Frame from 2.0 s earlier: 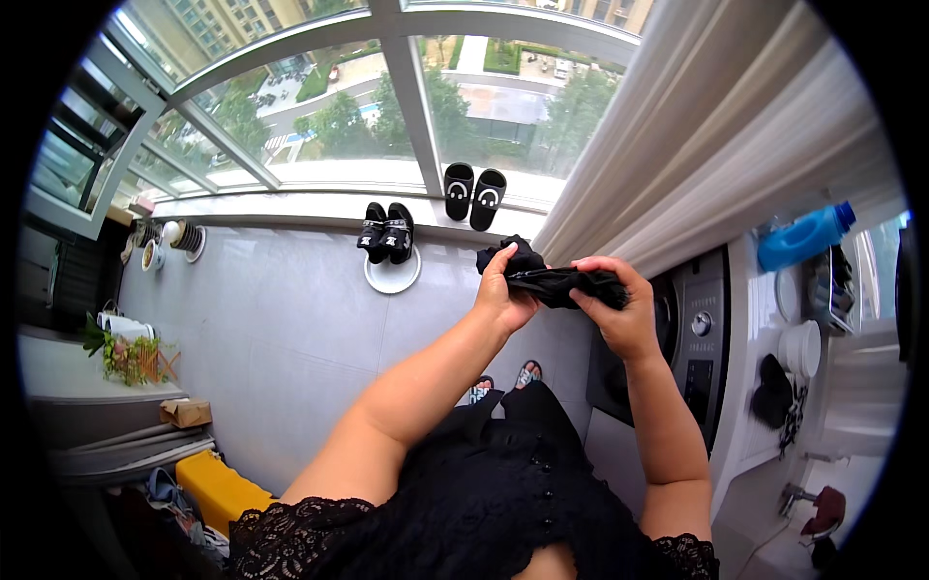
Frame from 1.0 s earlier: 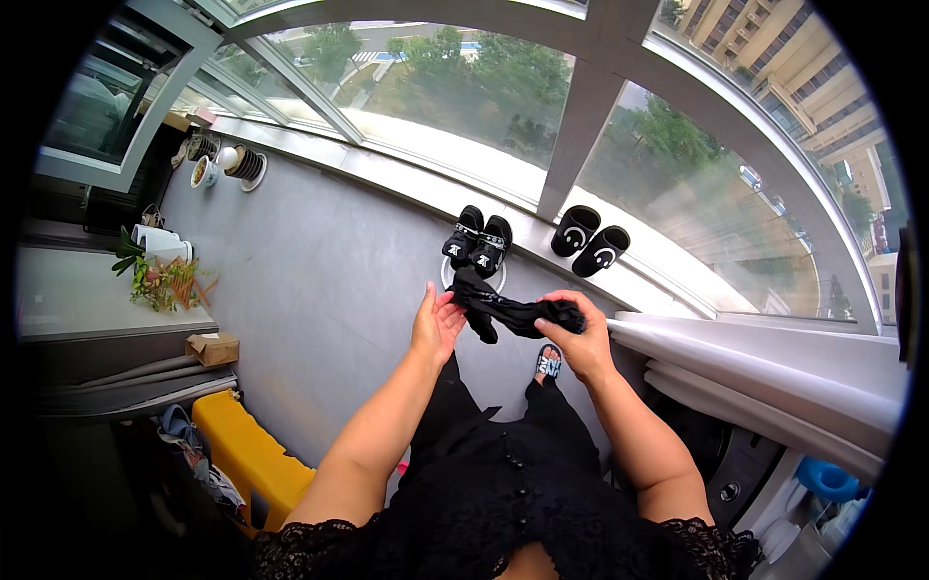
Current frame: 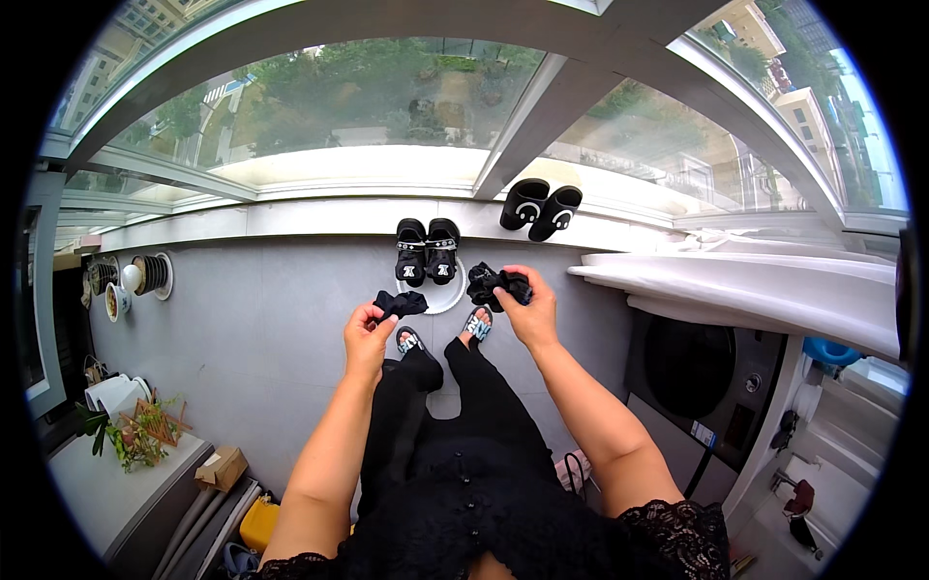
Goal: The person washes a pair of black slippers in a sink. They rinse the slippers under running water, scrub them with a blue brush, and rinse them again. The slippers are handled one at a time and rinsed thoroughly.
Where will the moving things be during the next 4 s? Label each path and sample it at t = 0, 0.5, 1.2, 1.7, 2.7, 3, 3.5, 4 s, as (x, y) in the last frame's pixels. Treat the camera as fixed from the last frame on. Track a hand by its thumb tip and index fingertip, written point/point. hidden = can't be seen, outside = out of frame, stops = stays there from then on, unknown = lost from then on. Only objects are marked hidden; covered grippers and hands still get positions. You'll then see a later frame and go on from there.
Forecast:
black sock: (401, 304) (362, 286) (336, 214) (336, 214) hidden hidden hidden hidden
black sock: (496, 286) (413, 271) (376, 213) (376, 213) hidden hidden hidden hidden
black and white shoelaces: hidden hidden hidden hidden (795, 441) (795, 441) (788, 426) (769, 494)
left hand: (394, 317)/(383, 314) (347, 276)/(342, 265) (360, 287)/(350, 277) (353, 352)/(350, 344) (744, 469)/(746, 464) (781, 463)/(783, 459) (774, 473)/(775, 468) (772, 482)/(769, 483)
right hand: (498, 291)/(507, 271) (398, 264)/(410, 250) (418, 269)/(422, 268) (547, 418)/(541, 413) (712, 515)/(711, 508) (745, 504)/(745, 499) (780, 430)/(786, 424) (773, 497)/(773, 491)

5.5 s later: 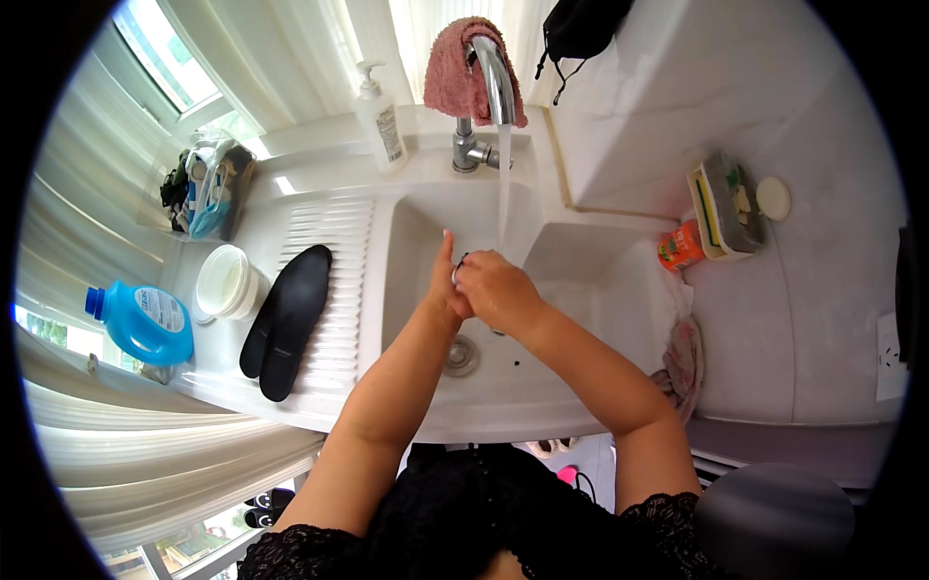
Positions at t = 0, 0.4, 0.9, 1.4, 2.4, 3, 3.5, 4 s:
black and white shoelaces: (460, 273) (510, 263) (476, 258) (463, 287) (488, 248) (516, 261) (496, 263) hidden
left hand: (465, 236)/(493, 253) (505, 248)/(504, 236) (459, 239)/(498, 240) (478, 248)/(506, 255) (475, 205)/(485, 224) (503, 279)/(492, 271) (490, 240)/(472, 241) (474, 245)/(489, 243)
right hand: (464, 291)/(468, 283) (524, 243)/(492, 235) (491, 229)/(467, 237) (473, 249)/(472, 269) (513, 229)/(478, 226) (510, 224)/(493, 233) (488, 230)/(476, 223) (476, 248)/(483, 232)

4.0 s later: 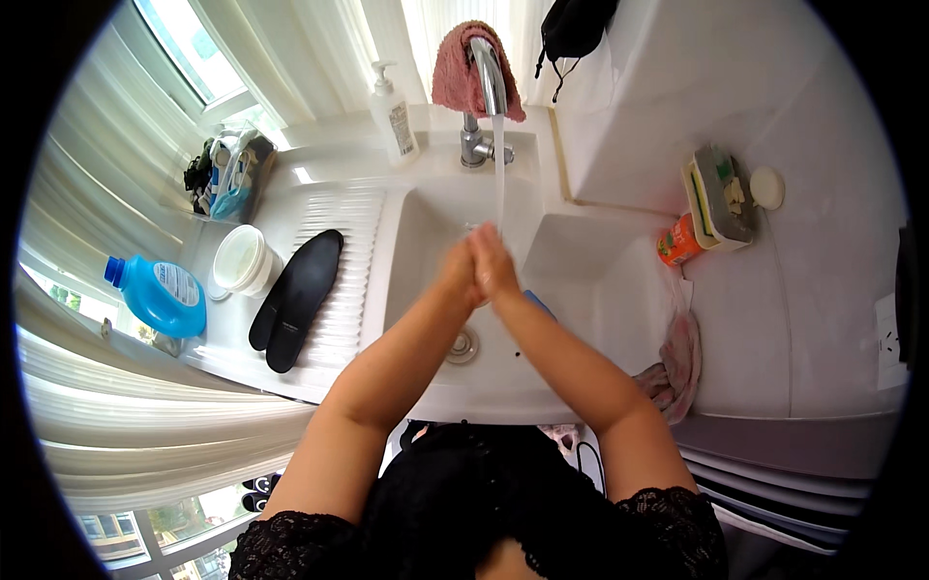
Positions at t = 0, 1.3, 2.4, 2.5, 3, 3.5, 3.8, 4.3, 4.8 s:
black and white shoelaces: hidden (505, 248) (499, 242) (500, 236) (476, 192) (484, 200) (475, 196) (505, 235) (497, 213)
left hand: (478, 234)/(493, 233) (496, 226)/(502, 232) (477, 217)/(497, 223) (478, 212)/(497, 217) (459, 176)/(475, 170) (482, 194)/(498, 196) (471, 182)/(490, 185) (496, 189)/(510, 197) (473, 185)/(481, 202)
right hand: (480, 237)/(488, 224) (485, 151)/(489, 147) (501, 157)/(511, 158) (501, 156)/(512, 158) (494, 181)/(486, 178) (486, 199)/(488, 191) (473, 198)/(474, 191) (504, 176)/(492, 182) (511, 165)/(503, 185)

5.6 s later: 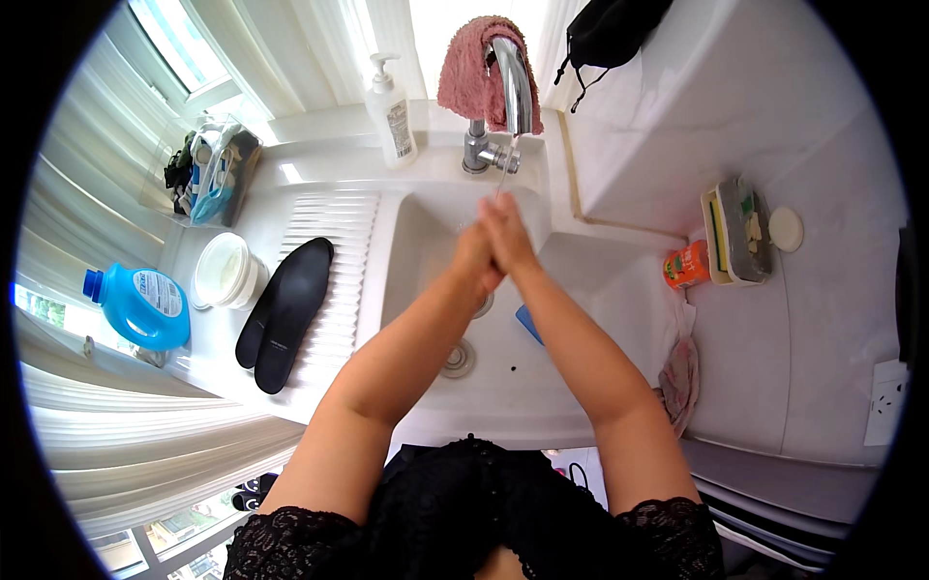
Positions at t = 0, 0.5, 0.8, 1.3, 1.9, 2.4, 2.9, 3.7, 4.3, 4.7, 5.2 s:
black and white shoelaces: (497, 229) (496, 230) (496, 217) (497, 209) (499, 200) (478, 216) (492, 276) (528, 305) (529, 311) (478, 282) (390, 317)
left hand: (485, 208)/(509, 213) (482, 197)/(495, 194) (480, 189)/(494, 192) (484, 184)/(505, 190) (491, 183)/(492, 182) (454, 184)/(478, 197) (487, 243)/(495, 244) (449, 266)/(447, 252) (486, 279)/(477, 272) (483, 286)/(465, 261) (367, 314)/(376, 299)
right hand: (485, 207)/(499, 186) (518, 180)/(501, 193) (511, 188)/(494, 193) (502, 186)/(493, 199) (541, 169)/(539, 162) (515, 156)/(519, 148) (500, 230)/(479, 233) (540, 237)/(541, 278) (530, 253)/(540, 284) (513, 245)/(480, 243) (467, 263)/(455, 249)

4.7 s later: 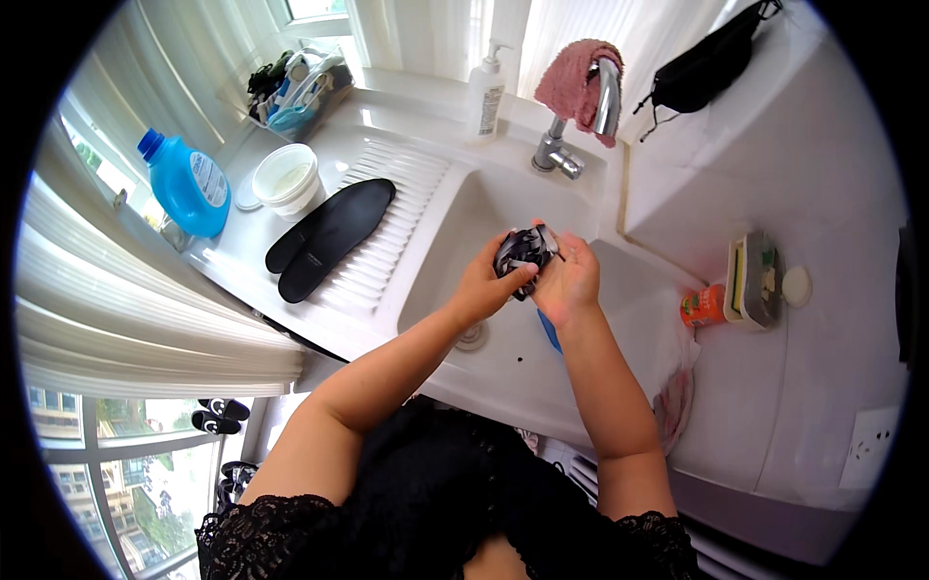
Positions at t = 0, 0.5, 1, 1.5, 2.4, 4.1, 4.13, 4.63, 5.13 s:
black and white shoelaces: (524, 257) (440, 258) (259, 357) (177, 473) (168, 494) hidden hidden hidden hidden
black insole: (337, 241) (337, 241) (337, 241) (337, 241) (337, 241) (343, 232) (346, 231) (355, 238) (475, 267)
black insole: (298, 238) (298, 238) (298, 238) (298, 238) (298, 238) (298, 238) (298, 238) (330, 222) (338, 227)
blue scrub brush: (552, 332) (552, 332) (552, 332) (552, 332) (552, 332) (552, 332) (552, 332) (558, 330) (572, 250)
left hand: (528, 261)/(516, 238) (420, 248)/(430, 240) (244, 360)/(252, 347) (174, 476)/(176, 469) (162, 498)/(165, 497) (334, 280)/(318, 250) (337, 282)/(322, 251) (338, 275)/(323, 237) (456, 286)/(456, 272)
right hand: (566, 230)/(536, 223) (526, 230)/(518, 217) (264, 346)/(255, 322) (173, 465)/(167, 457) (163, 480)/(164, 476) (444, 323)/(448, 313) (455, 322)/(460, 312) (548, 351)/(566, 341) (566, 275)/(576, 280)

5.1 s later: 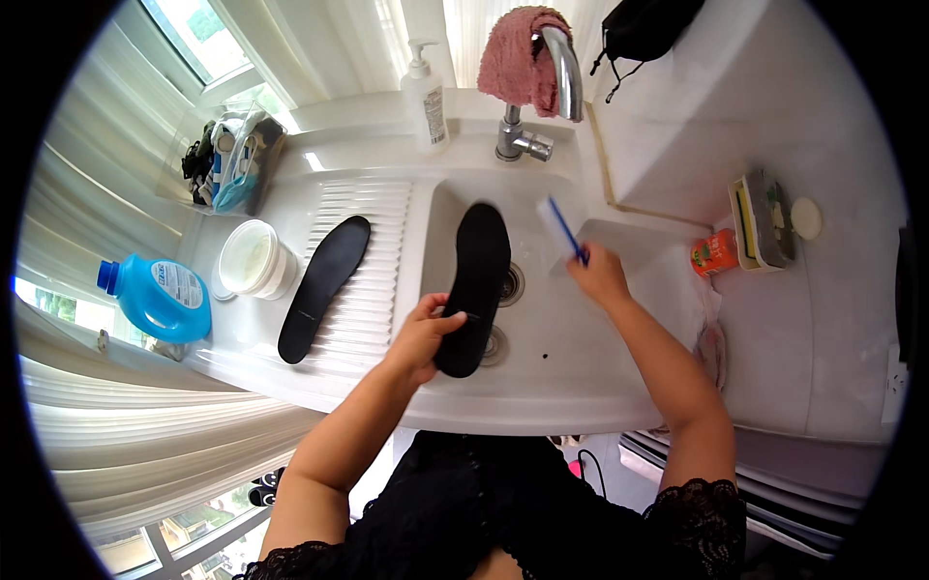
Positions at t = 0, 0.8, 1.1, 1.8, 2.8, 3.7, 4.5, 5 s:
black insole: (475, 289) (518, 299) (528, 298) (528, 308) (529, 312) (518, 319) (608, 334) (569, 298)
blue scrub brush: (568, 235) (586, 241) (570, 302) (537, 278) (568, 339) (550, 304) (626, 294) (559, 305)
left hand: (462, 315)/(457, 299) (517, 303)/(511, 294) (533, 319)/(536, 317) (528, 341)/(525, 342) (512, 301)/(506, 291) (491, 335)/(491, 337) (596, 327)/(598, 318) (489, 345)/(492, 331)
right hand: (568, 262)/(579, 262) (558, 241)/(571, 224) (578, 318)/(574, 295) (544, 304)/(538, 288) (579, 358)/(568, 342) (555, 324)/(550, 309) (640, 316)/(639, 300) (573, 319)/(575, 309)

